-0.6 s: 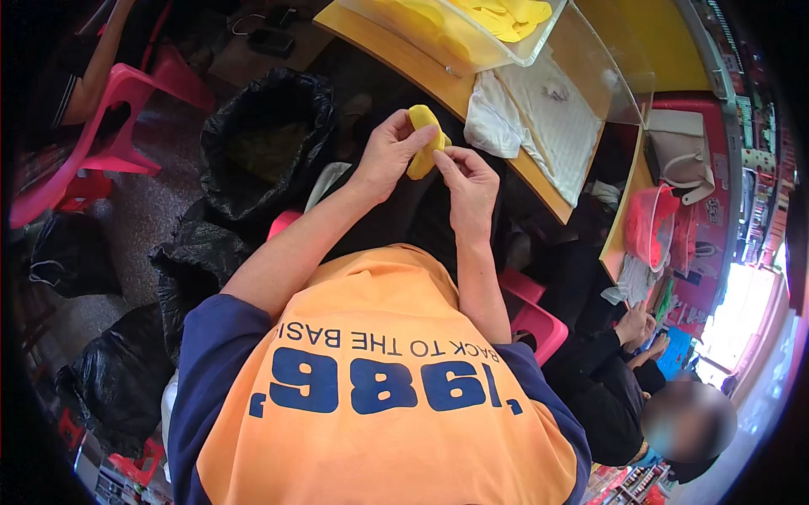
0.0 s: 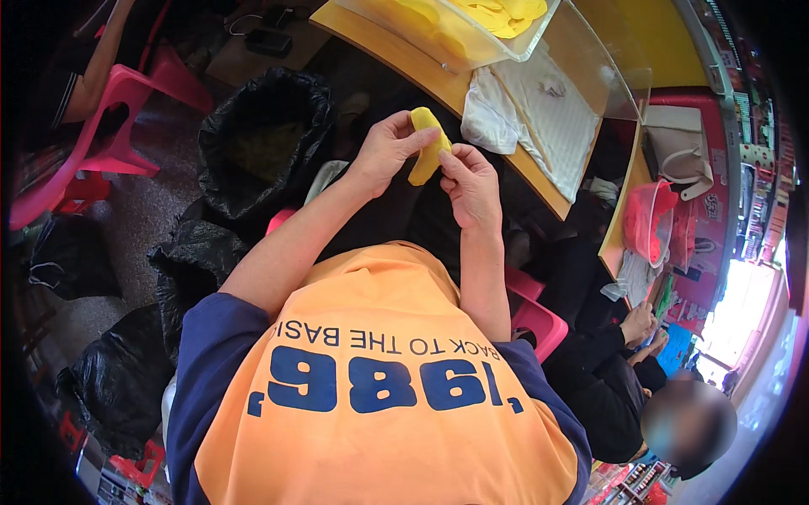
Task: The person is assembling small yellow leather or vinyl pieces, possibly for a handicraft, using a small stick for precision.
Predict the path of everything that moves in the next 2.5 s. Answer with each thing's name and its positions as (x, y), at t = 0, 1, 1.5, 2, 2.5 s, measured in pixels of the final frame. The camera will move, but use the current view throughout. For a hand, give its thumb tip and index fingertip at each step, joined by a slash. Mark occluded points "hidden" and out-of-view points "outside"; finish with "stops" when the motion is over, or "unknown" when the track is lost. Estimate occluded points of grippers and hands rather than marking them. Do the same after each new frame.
folded yellow fabric piece: (427, 144) (493, 126) (439, 126) (288, 124) hidden
left hand: (434, 130)/(434, 125) (414, 110)/(426, 125) (435, 128)/(437, 111) (292, 107)/(301, 112) (248, 155)/(255, 157)
right hand: (444, 151)/(447, 149) (508, 125)/(511, 128) (450, 136)/(458, 136) (476, 168)/(472, 155) (559, 126)/(559, 120)

